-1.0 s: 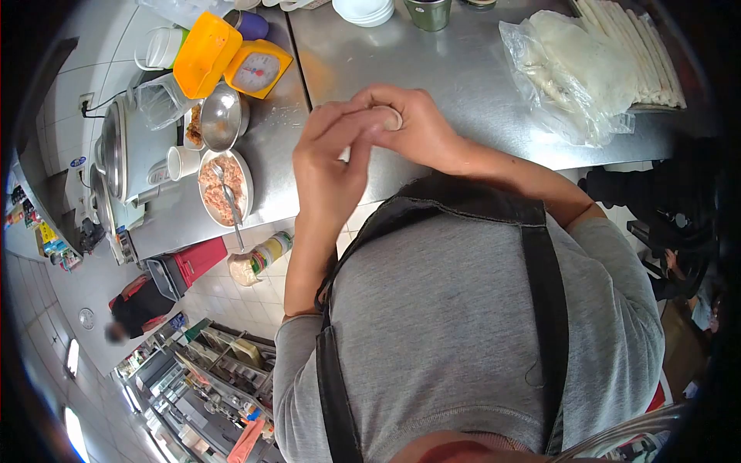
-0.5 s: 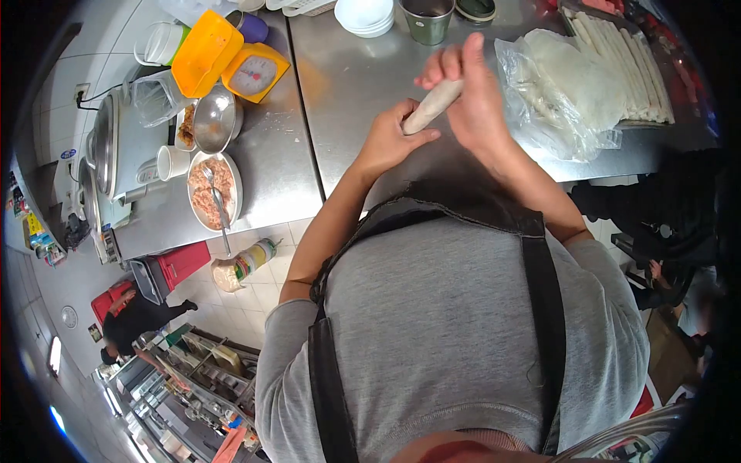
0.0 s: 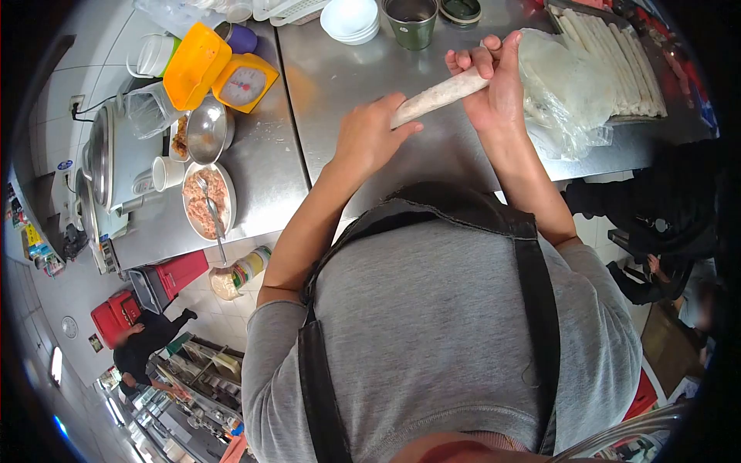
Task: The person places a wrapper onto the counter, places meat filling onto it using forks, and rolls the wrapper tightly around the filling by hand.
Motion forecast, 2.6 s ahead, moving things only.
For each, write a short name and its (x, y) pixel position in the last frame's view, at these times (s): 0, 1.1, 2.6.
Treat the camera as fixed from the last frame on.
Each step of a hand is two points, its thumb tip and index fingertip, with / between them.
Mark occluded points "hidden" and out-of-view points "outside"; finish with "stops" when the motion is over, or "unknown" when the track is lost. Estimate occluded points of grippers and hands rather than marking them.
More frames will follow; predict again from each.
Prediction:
rolled white spring roll: (439, 96) (421, 129) (631, 87)
left hand: (419, 128)/(401, 111) (396, 145)/(409, 99) (567, 127)/(567, 96)
right hand: (523, 37)/(484, 43) (394, 168)/(409, 151) (624, 76)/(621, 68)

